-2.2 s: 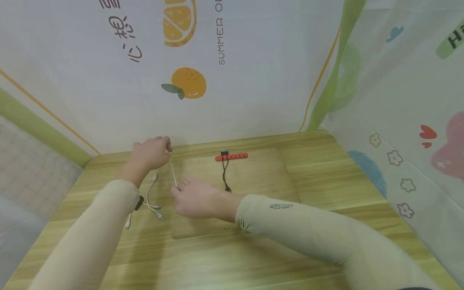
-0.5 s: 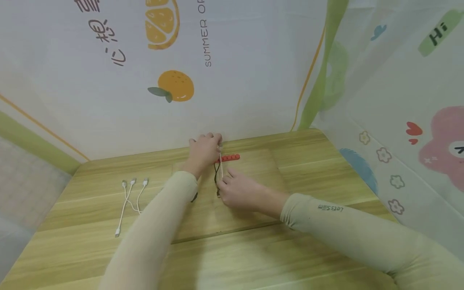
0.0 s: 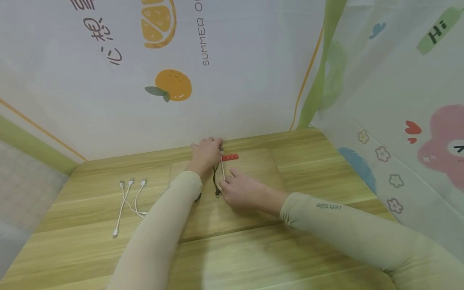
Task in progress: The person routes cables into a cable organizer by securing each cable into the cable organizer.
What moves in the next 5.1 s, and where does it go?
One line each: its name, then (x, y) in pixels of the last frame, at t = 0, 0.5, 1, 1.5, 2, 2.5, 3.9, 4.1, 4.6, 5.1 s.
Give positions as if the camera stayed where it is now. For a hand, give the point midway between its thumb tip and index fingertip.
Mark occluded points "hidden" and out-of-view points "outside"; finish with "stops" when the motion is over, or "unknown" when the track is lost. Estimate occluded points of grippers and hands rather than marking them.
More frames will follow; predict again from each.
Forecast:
left hand: (218, 152) (218, 151) (218, 151) (217, 151) (214, 148) (207, 147) (162, 150) (155, 153) (142, 163) (138, 180)
right hand: (224, 193) (223, 193) (224, 198) (225, 198) (223, 197) (219, 196) (186, 208) (176, 212) (151, 225) (142, 234)

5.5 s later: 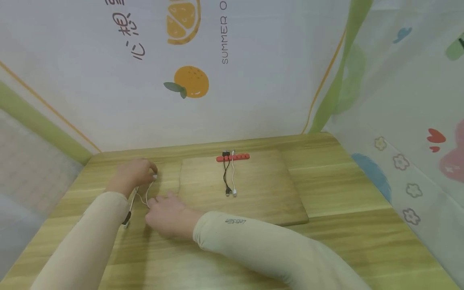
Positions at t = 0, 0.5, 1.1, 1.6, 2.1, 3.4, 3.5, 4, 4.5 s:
short white USB cable: (146, 195) (151, 192) (151, 193) (150, 193) (153, 191) (166, 168) (169, 164) (190, 158) (211, 157)
left hand: (151, 176) (151, 179) (149, 179) (149, 179) (149, 179) (154, 150) (159, 148) (179, 140) (203, 137)
right hand: (153, 229) (154, 223) (155, 222) (161, 221) (162, 219) (172, 199) (176, 197) (196, 188) (215, 186)

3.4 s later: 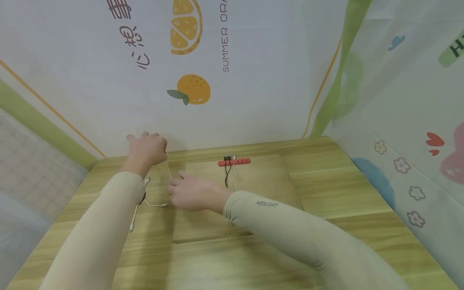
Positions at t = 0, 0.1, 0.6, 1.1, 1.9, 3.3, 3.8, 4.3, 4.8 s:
short white USB cable: (170, 172) (172, 168) (192, 162) (213, 161) (237, 170) (241, 173) stops
left hand: (158, 155) (162, 153) (181, 145) (205, 141) (231, 150) (234, 152) (236, 153) (233, 156) (228, 154)
right hand: (175, 202) (179, 200) (198, 192) (217, 189) (237, 196) (242, 196) stops

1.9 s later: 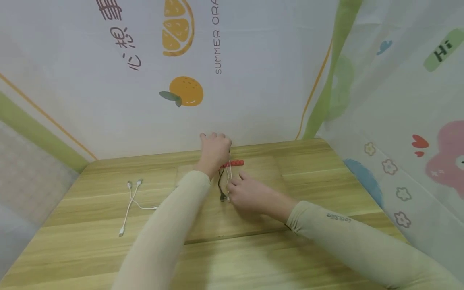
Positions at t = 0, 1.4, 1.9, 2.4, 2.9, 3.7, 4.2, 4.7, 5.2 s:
left hand: (225, 152) (228, 154) (230, 155) (227, 158) (222, 156) (228, 157) (226, 160) (227, 157) (214, 153)

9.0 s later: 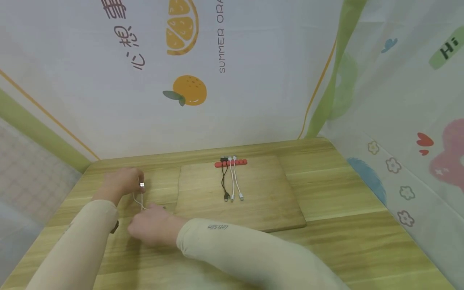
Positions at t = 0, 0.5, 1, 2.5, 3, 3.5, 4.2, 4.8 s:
short white USB cable: (142, 203) (144, 203) (145, 205) (145, 207) (149, 201) (150, 194) (174, 181) (194, 168)
left hand: (138, 189) (139, 190) (138, 191) (139, 191) (139, 187) (138, 173) (153, 163) (170, 151)
right hand: (138, 240) (141, 239) (141, 240) (142, 242) (148, 237) (158, 223) (169, 214) (185, 198)

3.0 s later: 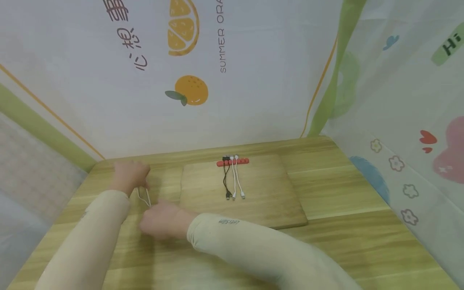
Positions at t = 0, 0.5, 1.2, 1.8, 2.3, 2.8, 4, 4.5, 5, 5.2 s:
short white USB cable: (149, 197) (152, 189) (166, 178) (182, 167) (204, 157) (224, 155) (244, 171) stops
left hand: (143, 185) (142, 172) (156, 163) (172, 151) (194, 135) (217, 133) (241, 151) stops
right hand: (151, 234) (161, 221) (171, 212) (187, 196) (208, 184) (230, 181) (247, 196) stops

